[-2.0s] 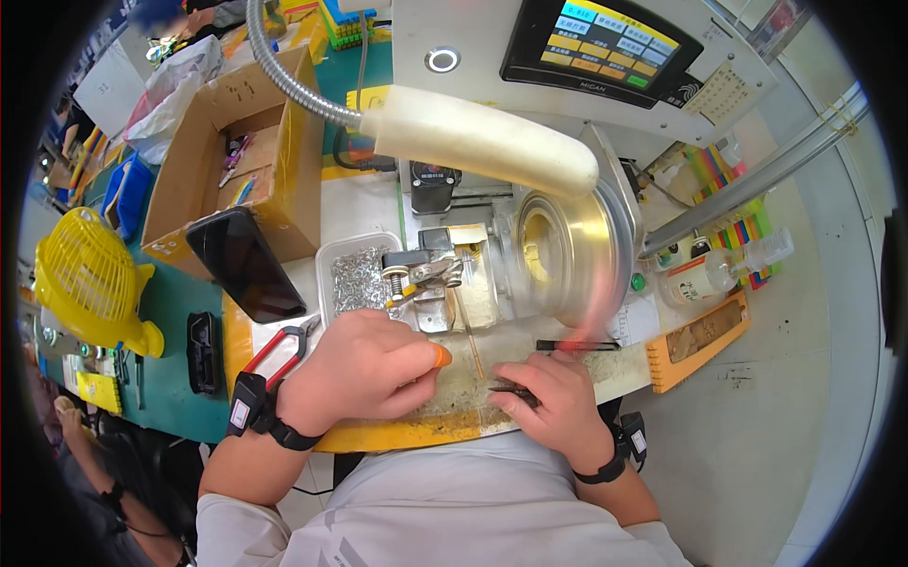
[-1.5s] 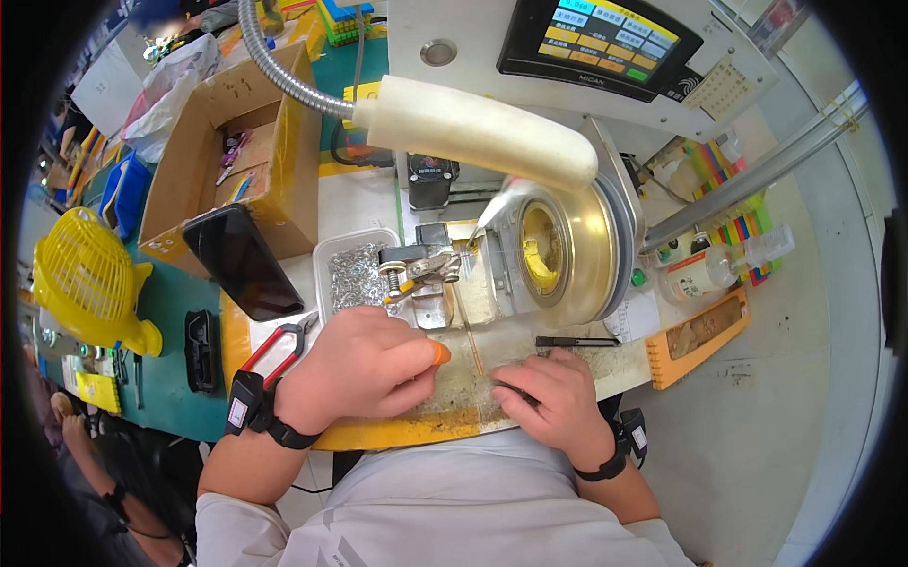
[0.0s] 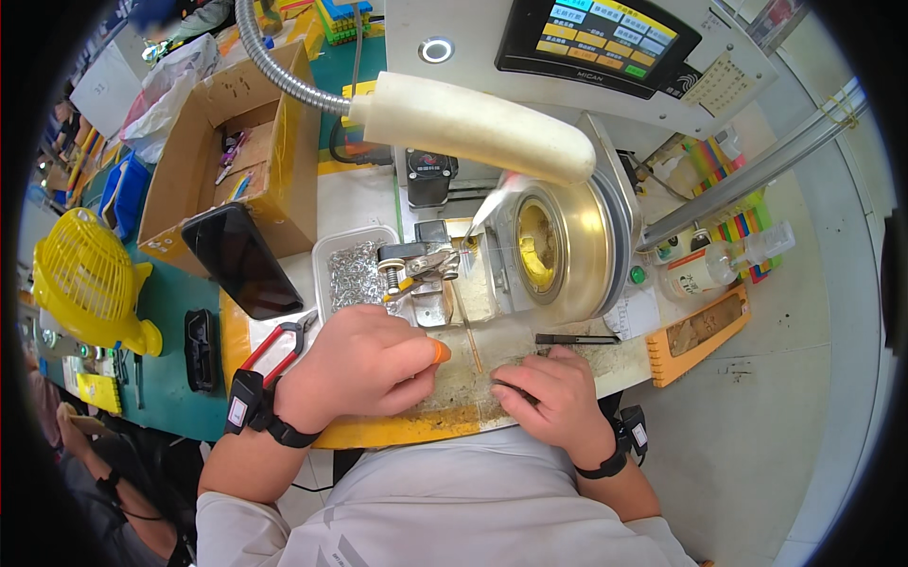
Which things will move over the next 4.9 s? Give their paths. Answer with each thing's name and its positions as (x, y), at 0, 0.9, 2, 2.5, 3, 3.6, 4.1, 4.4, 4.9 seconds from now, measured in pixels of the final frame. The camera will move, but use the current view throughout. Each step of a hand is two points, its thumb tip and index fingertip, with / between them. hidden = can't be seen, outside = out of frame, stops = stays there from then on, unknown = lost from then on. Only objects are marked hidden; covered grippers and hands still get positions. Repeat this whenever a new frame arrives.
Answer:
small grey thread snips: (518, 390) (511, 391) (523, 386) (540, 391) (499, 309) (496, 294) (488, 288) (490, 288) (561, 373)
left hand: (425, 363)/(432, 361) (392, 274)/(411, 260) (432, 264)/(433, 276) (437, 265)/(438, 274) (437, 266)/(438, 276) (436, 267)/(437, 277) (437, 269)/(436, 277) (444, 265)/(445, 271) (227, 112)/(257, 69)
right hand: (498, 391)/(502, 380) (496, 391)/(502, 379) (505, 382)/(506, 371) (517, 394)/(515, 379) (479, 321)/(505, 300) (478, 303)/(498, 286) (478, 301)/(500, 296) (480, 297)/(503, 294) (536, 362)/(562, 348)

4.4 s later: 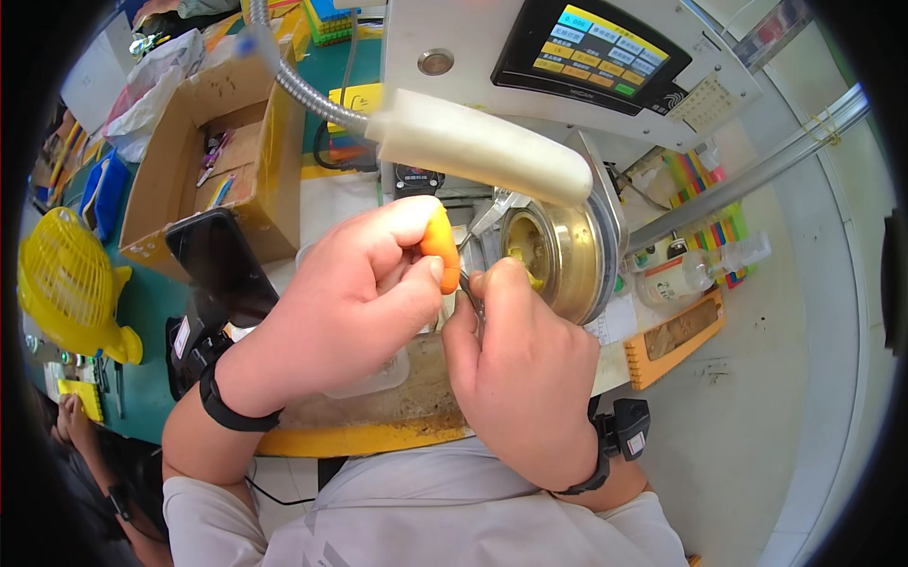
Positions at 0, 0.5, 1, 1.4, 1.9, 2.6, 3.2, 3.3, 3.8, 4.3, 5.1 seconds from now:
small grey thread snips: (472, 298) (541, 379) (521, 361) (525, 367) stops
small needle-tip glue bottle: (745, 251) (745, 251) (745, 251) (745, 251) (745, 251) (745, 251) (745, 251) (745, 251) (800, 329) (616, 390) (603, 383)
left hand: (432, 277)/(432, 282) (219, 117)/(251, 72) (205, 145)/(192, 58) (359, 278)/(373, 184) (395, 302)/(413, 245) (430, 336)/(440, 323) (412, 343)/(434, 348) (419, 345)/(430, 350) (436, 347)/(456, 342) (438, 351)/(459, 356) (463, 381)/(463, 354)
right hand: (464, 307)/(487, 305) (517, 368)/(542, 355) (525, 358)/(535, 354) (445, 397)/(446, 379) (443, 269)/(435, 266) (467, 323)/(467, 309) (703, 325)/(709, 320) (751, 279)/(758, 271) (812, 355)/(812, 296) (603, 457)/(668, 376) (588, 453)/(658, 365)

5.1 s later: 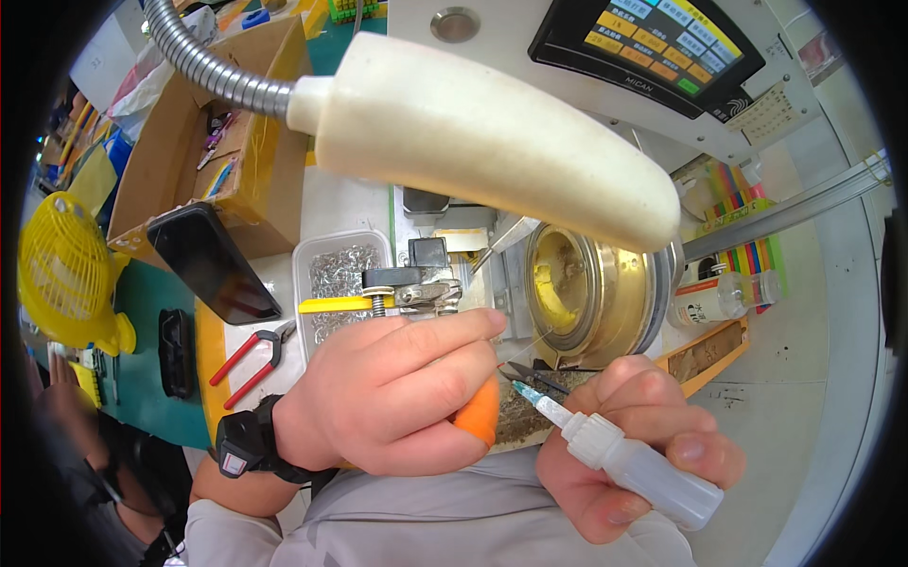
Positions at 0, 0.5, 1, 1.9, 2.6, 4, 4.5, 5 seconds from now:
small needle-tip glue bottle: (638, 468) (639, 468) (714, 455) (784, 283) stops
black flat tweezers: (570, 369) (570, 369) (570, 369) (570, 369) (621, 370) (636, 373) (635, 373) (622, 392)
left hand: (470, 413)/(473, 386) (469, 410)/(467, 398) (473, 404)/(474, 395) (449, 382)/(459, 372) (465, 390)/(450, 399) (467, 390)/(461, 397) (466, 389)/(462, 399) (464, 390)/(471, 395)
right hand: (602, 529)/(701, 440) (601, 536)/(705, 440) (739, 502)/(772, 418) (714, 340)/(721, 332) (627, 361)/(612, 364) (574, 404)/(608, 343) (575, 403)/(607, 346) (550, 412)/(588, 361)

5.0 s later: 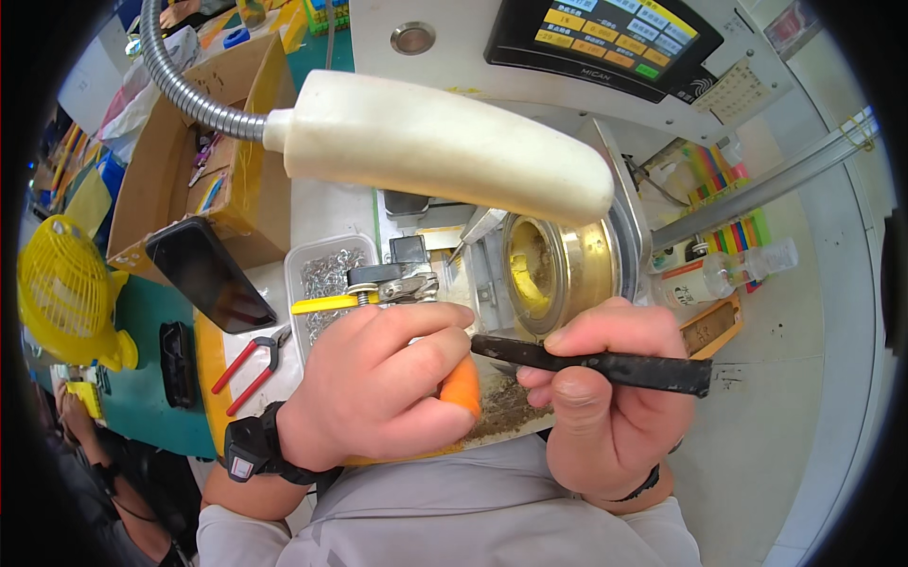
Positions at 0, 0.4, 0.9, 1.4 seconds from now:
black flat tweezers: (592, 364) (591, 362) (710, 412) (559, 366)
left hand: (452, 378)/(455, 380) (447, 389)/(441, 394) (443, 388)/(429, 392) (442, 323)/(460, 311)
right hand: (523, 387)/(559, 338) (525, 389)/(561, 337) (743, 445)/(713, 388) (572, 333)/(580, 322)

